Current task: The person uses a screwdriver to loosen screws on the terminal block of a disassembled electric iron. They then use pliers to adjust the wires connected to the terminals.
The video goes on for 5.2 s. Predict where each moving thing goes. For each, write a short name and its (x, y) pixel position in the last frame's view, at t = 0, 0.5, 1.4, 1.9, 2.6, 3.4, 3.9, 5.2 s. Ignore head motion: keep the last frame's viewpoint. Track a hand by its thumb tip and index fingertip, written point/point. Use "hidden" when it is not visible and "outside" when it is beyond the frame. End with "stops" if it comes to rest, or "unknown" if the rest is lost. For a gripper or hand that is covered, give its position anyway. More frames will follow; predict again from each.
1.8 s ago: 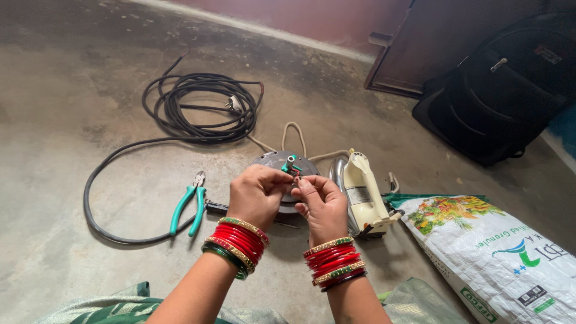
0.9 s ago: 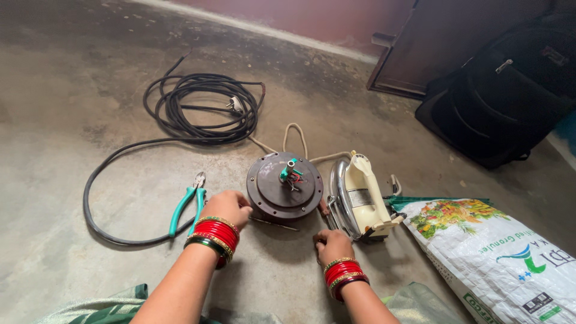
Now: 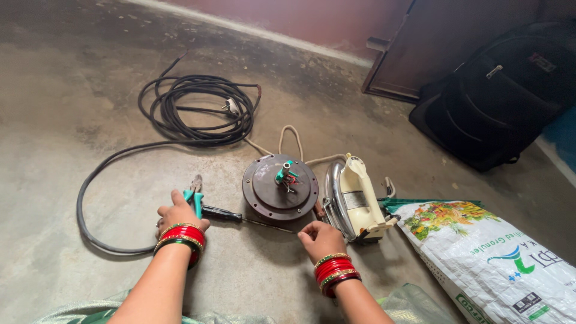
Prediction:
pliers with teal handles: (193, 200) (257, 191) (282, 208) (284, 225) (288, 212) (291, 217) (288, 219) (296, 211)
left hand: (207, 223)/(172, 192) (261, 183)/(262, 196) (260, 218)/(257, 197) (284, 206)/(285, 218) (284, 227)/(292, 220) (265, 209)/(266, 195) (265, 212)/(265, 192) (279, 182)/(282, 187)
right hand: (300, 233)/(305, 233) (267, 207)/(258, 216) (296, 220)/(289, 233) (291, 226)/(286, 246) (283, 226)/(287, 254) (301, 228)/(293, 237) (301, 233)/(284, 234) (308, 244)/(304, 250)

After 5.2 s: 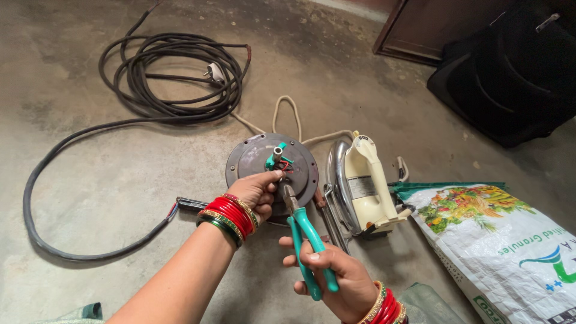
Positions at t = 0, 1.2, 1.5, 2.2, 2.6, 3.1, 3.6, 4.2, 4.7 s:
pliers with teal handles: (301, 228) (314, 214) (310, 210) (306, 227) (302, 222) stops
right hand: (313, 254)/(308, 260) (313, 251)/(305, 252) (327, 243)/(319, 255) (335, 260)/(327, 269) (328, 254)/(321, 264) (323, 248)/(310, 254) (320, 254)/(297, 246) (326, 256)/(313, 260) (322, 250)/(309, 253)

